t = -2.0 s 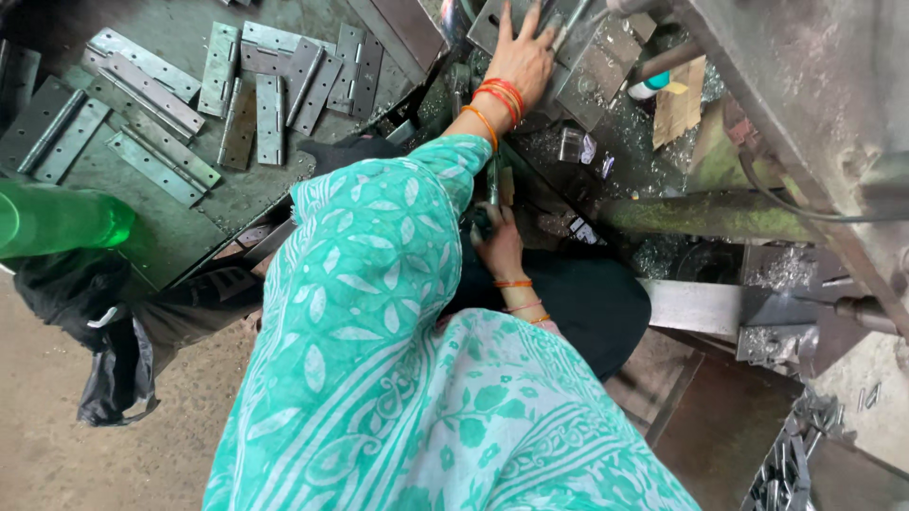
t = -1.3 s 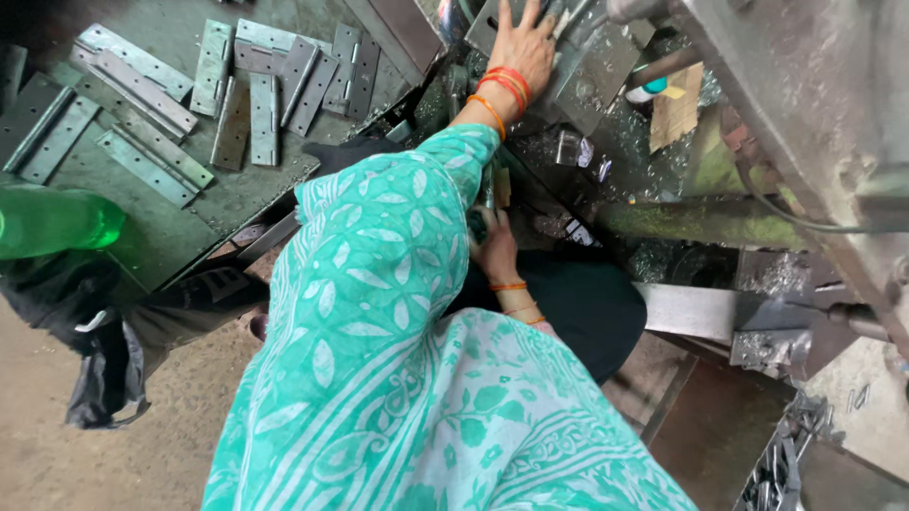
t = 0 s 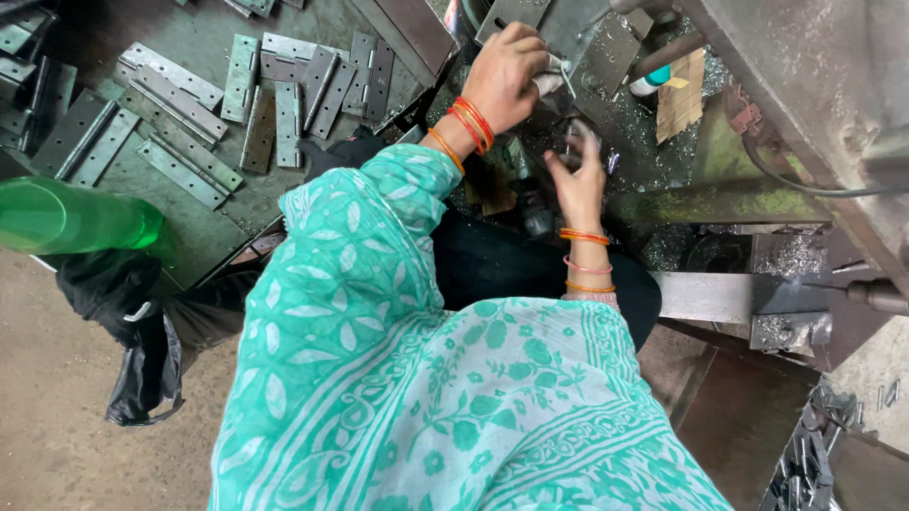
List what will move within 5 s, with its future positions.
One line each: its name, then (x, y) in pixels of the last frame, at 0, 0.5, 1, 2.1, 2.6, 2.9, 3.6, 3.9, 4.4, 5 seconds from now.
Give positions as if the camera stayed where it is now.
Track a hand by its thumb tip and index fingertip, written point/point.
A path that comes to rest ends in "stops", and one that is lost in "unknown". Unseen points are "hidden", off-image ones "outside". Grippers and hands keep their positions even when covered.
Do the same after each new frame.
steel butt hinge: (558, 71) (554, 67) (556, 44) (555, 24) (543, 34) (558, 25) (566, 10) (559, 20) (559, 20) hidden
machine lever with black knob: (538, 221) (538, 221) (532, 197) (485, 221) (495, 200) (483, 227) (489, 220) (495, 207) (543, 213) (543, 213)
left hand: (537, 84)/(548, 64) (527, 56)/(533, 27) (528, 89)/(534, 67) (529, 73)/(530, 46) (519, 88)/(514, 65) (535, 74)/(527, 54) (541, 60)/(534, 34) (518, 80)/(525, 38) (453, 164)/(459, 127) (450, 167)/(451, 133)
right hand: (546, 154)/(571, 124) (560, 123)/(569, 92) (519, 193)/(532, 160) (474, 230)/(488, 198) (485, 213)/(499, 193) (475, 229)/(488, 200) (472, 229)/(484, 199) (482, 221)/(497, 187) (536, 309)/(561, 279) (628, 384)/(655, 381)

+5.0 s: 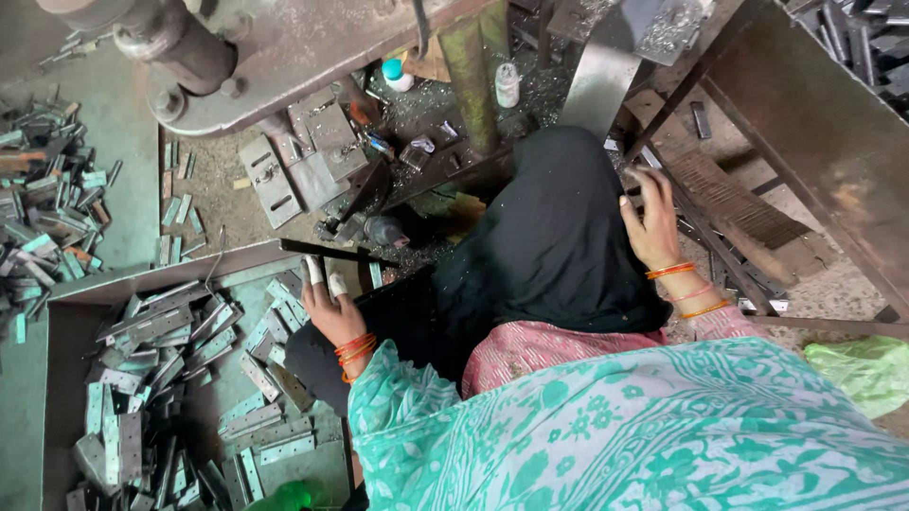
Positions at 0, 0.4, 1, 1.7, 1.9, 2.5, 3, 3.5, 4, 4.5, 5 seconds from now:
black cloth: (511, 263) (511, 263) (511, 263) (511, 263) (511, 263) (511, 263) (511, 263) (511, 263) (459, 276) (482, 251) (455, 222)
left hand: (334, 278)/(312, 266) (331, 282)/(309, 269) (330, 289)/(311, 274) (337, 279)/(320, 261) (340, 286)/(323, 269) (349, 272)/(329, 257) (346, 267)/(327, 255) (361, 274)/(341, 263) (452, 358)/(449, 331) (449, 343)/(443, 318) (255, 366)/(235, 348)
right hand: (623, 201)/(635, 173) (623, 195)/(621, 186) (601, 159)/(593, 155) (585, 175)/(579, 166) (588, 188)/(583, 179) (593, 228)/(587, 214) (599, 221)/(591, 207) (570, 204)/(557, 189) (533, 300)/(529, 292) (593, 98)/(586, 97) (669, 144)/(657, 127)

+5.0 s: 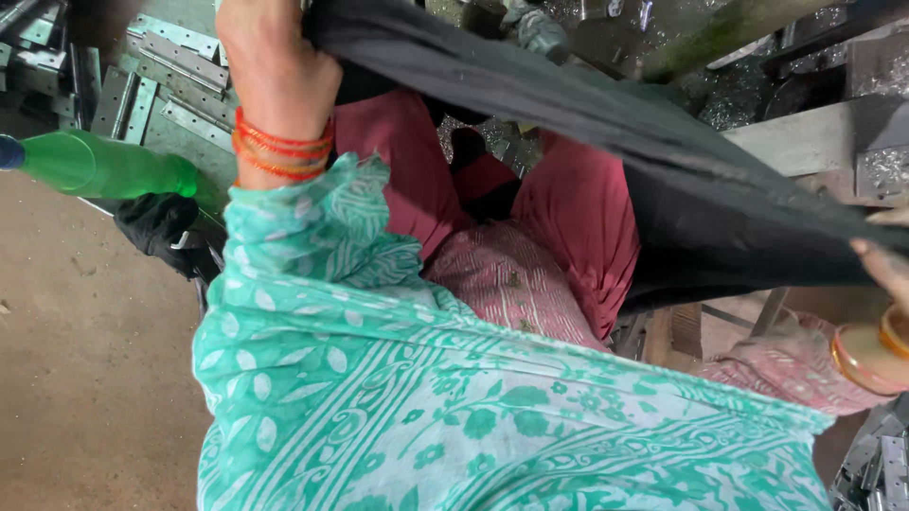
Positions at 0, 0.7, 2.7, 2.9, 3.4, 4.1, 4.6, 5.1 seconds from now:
steel butt hinge: (279, 55) (279, 55) (279, 55) (279, 55) (279, 55) (279, 55) (279, 55) (268, 23)
black cloth: (582, 114) (505, 185) (514, 181) (510, 182) (515, 183) (499, 177) (488, 172) (488, 136)
left hand: (298, 25)/outside (335, 170)/(316, 107) (307, 8)/outside (360, 39)/outside (376, 50)/outside (286, 93)/(265, 45) (311, 114)/(294, 95) (308, 62)/(283, 36)
right hand: (815, 261)/(825, 240) (635, 299)/(624, 303) (666, 117)/(683, 106) (663, 116)/(680, 104) (663, 111)/(682, 99) (675, 112)/(694, 97) (661, 142)/(684, 120) (709, 147)/(718, 126)

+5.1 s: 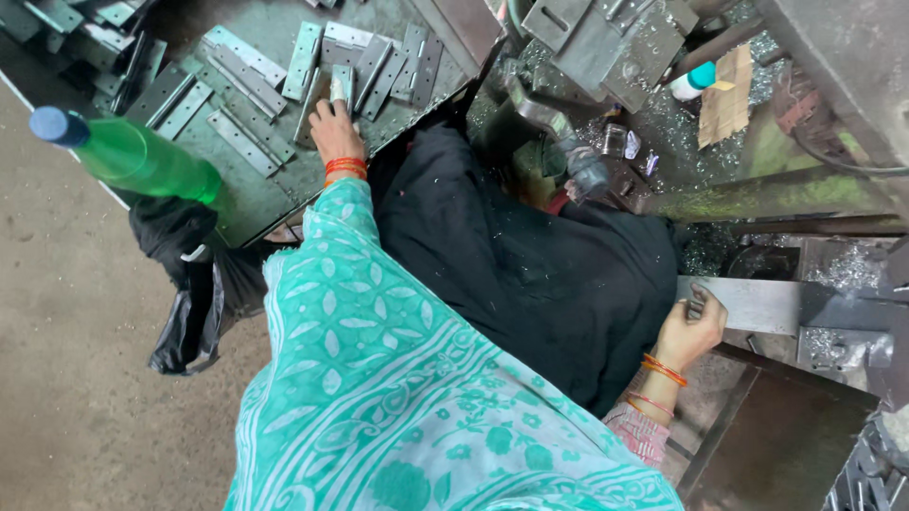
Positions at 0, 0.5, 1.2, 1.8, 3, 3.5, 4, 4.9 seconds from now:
steel butt hinge: (341, 88) (351, 90) (357, 83) (351, 94) (374, 127) (516, 183) (648, 267) (726, 259)
left hand: (354, 122)/(340, 95) (345, 124)/(314, 74) (356, 128)/(350, 88) (360, 109)/(317, 82) (357, 148)/(331, 109) (446, 206)/(435, 158) (566, 290)/(571, 231) (592, 274)/(611, 231)
right hand: (686, 300)/(696, 286) (616, 204)/(625, 181) (569, 197)/(566, 170) (564, 195)/(566, 169) (419, 395)/(355, 365) (488, 267)/(496, 226) (557, 303)/(608, 273) (637, 282)/(645, 255)

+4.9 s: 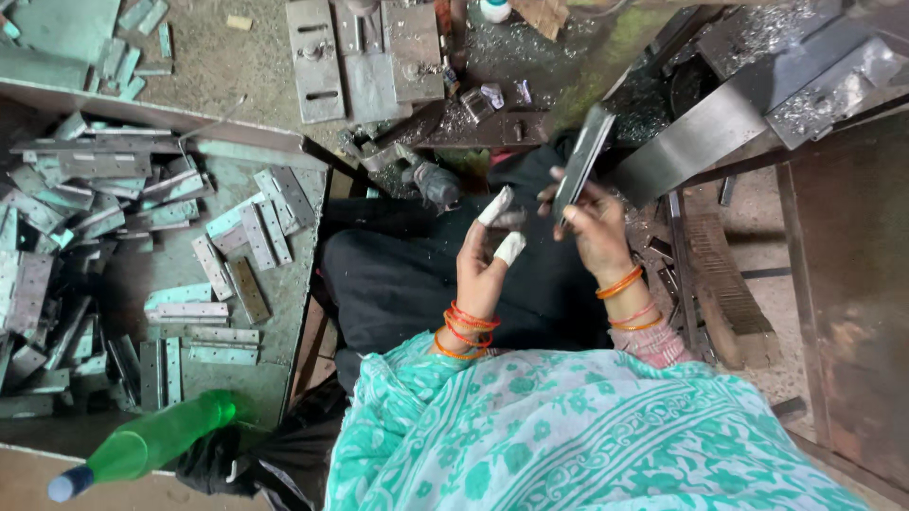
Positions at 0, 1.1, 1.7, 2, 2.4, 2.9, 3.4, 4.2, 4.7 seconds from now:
steel butt hinge: (584, 163) (472, 199) (395, 101) (385, 92) (377, 57) (377, 51) (376, 35) (379, 49) hidden
machine lever with black knob: (439, 186) (439, 186) (439, 186) (439, 186) (416, 171) (452, 219) (432, 185) (445, 193) (447, 204)
left hand: (520, 243)/(504, 197) (452, 212)/(420, 177) (386, 151)/(347, 129) (408, 130)/(383, 98) (379, 106)/(380, 83) (378, 105)/(379, 80) (382, 79)/(378, 71) (387, 82)/(376, 65) unknown
right hand: (571, 210)/(563, 178) (510, 220)/(490, 224) (424, 96)/(414, 105) (423, 125)/(414, 111) (420, 189)/(413, 146) (450, 230)/(437, 197) (440, 200)/(435, 167) (452, 207)/(443, 170) (453, 219)/(445, 188)

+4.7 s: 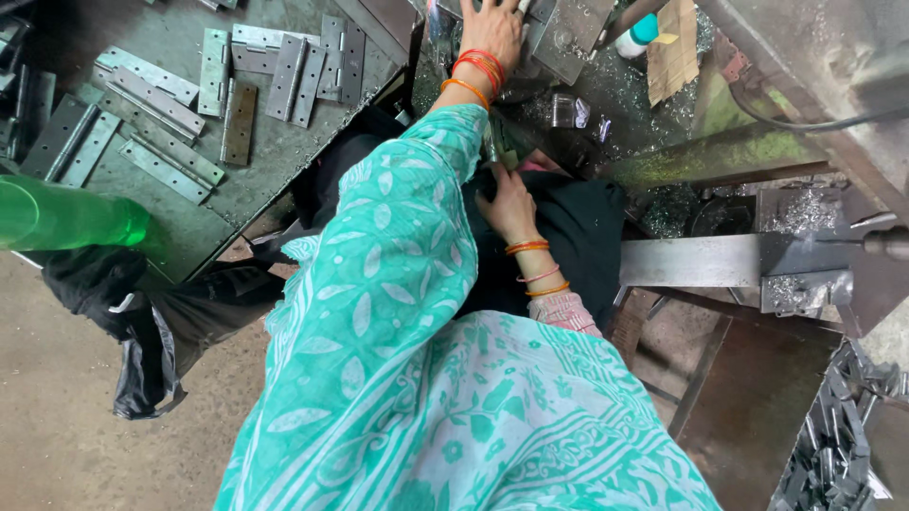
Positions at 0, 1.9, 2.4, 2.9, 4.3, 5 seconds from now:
steel butt hinge: hidden hidden outside outside (556, 37) (516, 16)
machine lever with black knob: (489, 182) (485, 193) (494, 166) (503, 148) (517, 171) (493, 147)
right hand: (477, 197)/(489, 166) (469, 198)/(479, 169) (482, 181)/(500, 149) (489, 159)/(506, 133) (588, 73)/(601, 55) (485, 156)/(497, 126)

